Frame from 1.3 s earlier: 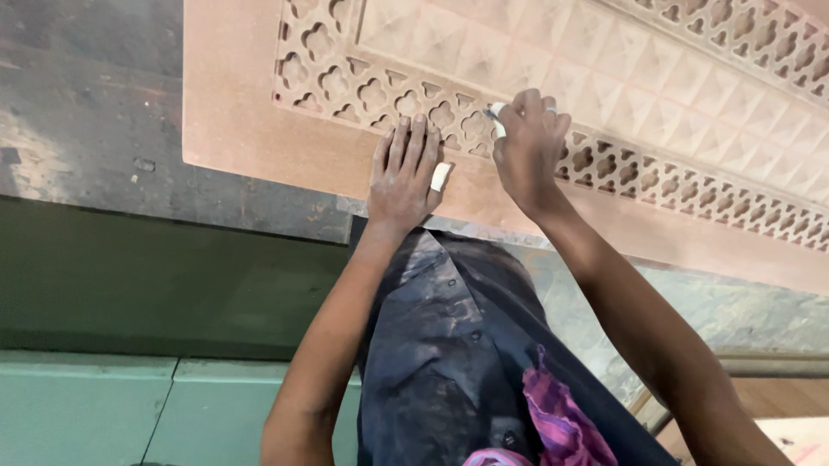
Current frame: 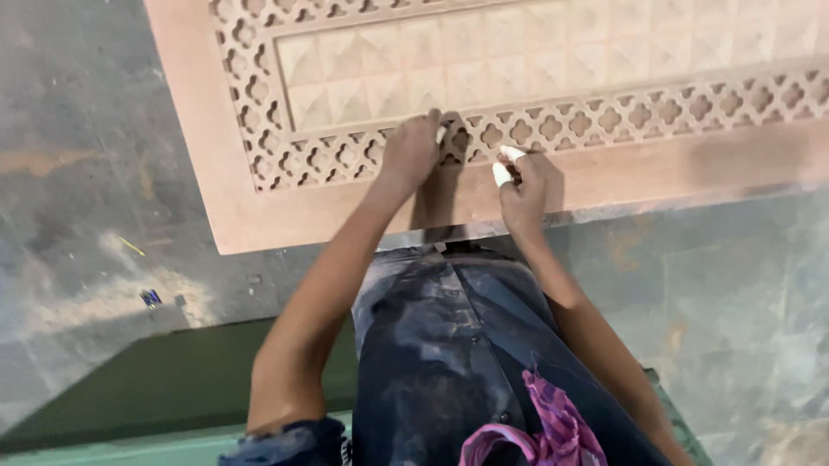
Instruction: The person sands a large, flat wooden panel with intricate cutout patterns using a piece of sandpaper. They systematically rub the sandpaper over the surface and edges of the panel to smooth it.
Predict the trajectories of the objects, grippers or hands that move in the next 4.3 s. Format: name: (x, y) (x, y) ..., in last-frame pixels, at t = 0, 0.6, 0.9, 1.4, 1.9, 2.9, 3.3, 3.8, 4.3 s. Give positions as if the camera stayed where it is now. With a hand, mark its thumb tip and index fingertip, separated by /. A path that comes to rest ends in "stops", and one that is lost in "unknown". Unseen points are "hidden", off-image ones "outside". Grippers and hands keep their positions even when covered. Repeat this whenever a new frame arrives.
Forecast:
small dark piece of sandpaper: hidden hidden hidden hidden hidden (380, 120) (418, 192) (449, 175) (439, 166)
left hand: (427, 136)/(431, 119) (429, 129)/(429, 119) (432, 133)/(431, 125) (438, 127)/(429, 127) (446, 129)/(441, 126) (394, 131)/(391, 138) (424, 172)/(430, 185) (438, 184)/(441, 174) (425, 179)/(424, 173)
right hand: (498, 168)/(500, 150) (493, 151)/(511, 130) (488, 157)/(505, 136) (488, 151)/(509, 131) (492, 151)/(512, 134) (494, 151)/(512, 134) (481, 170)/(485, 151) (471, 185)/(464, 175) (460, 185)/(466, 151)

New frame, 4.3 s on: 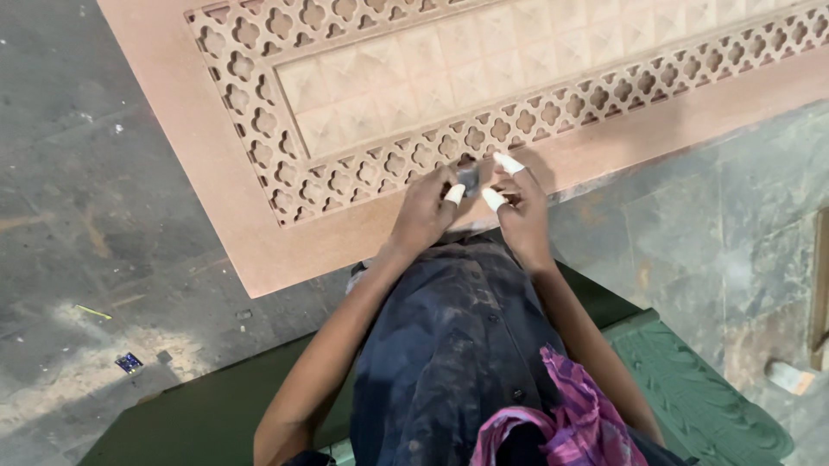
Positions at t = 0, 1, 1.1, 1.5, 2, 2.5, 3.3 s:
small dark piece of sandpaper: (468, 179) (511, 174) (508, 168) (495, 175) (488, 135) (494, 128) (508, 124)
left hand: (455, 193)/(453, 188) (466, 189)/(472, 165) (466, 182)/(473, 158) (475, 183)/(481, 167) (448, 156)/(442, 141) (453, 150)/(436, 126) (455, 151)/(442, 135)
right hand: (492, 196)/(495, 162) (515, 179)/(507, 168) (511, 176)/(504, 165) (500, 189)/(491, 175) (499, 149)/(491, 148) (488, 136)/(481, 134) (513, 126)/(501, 122)

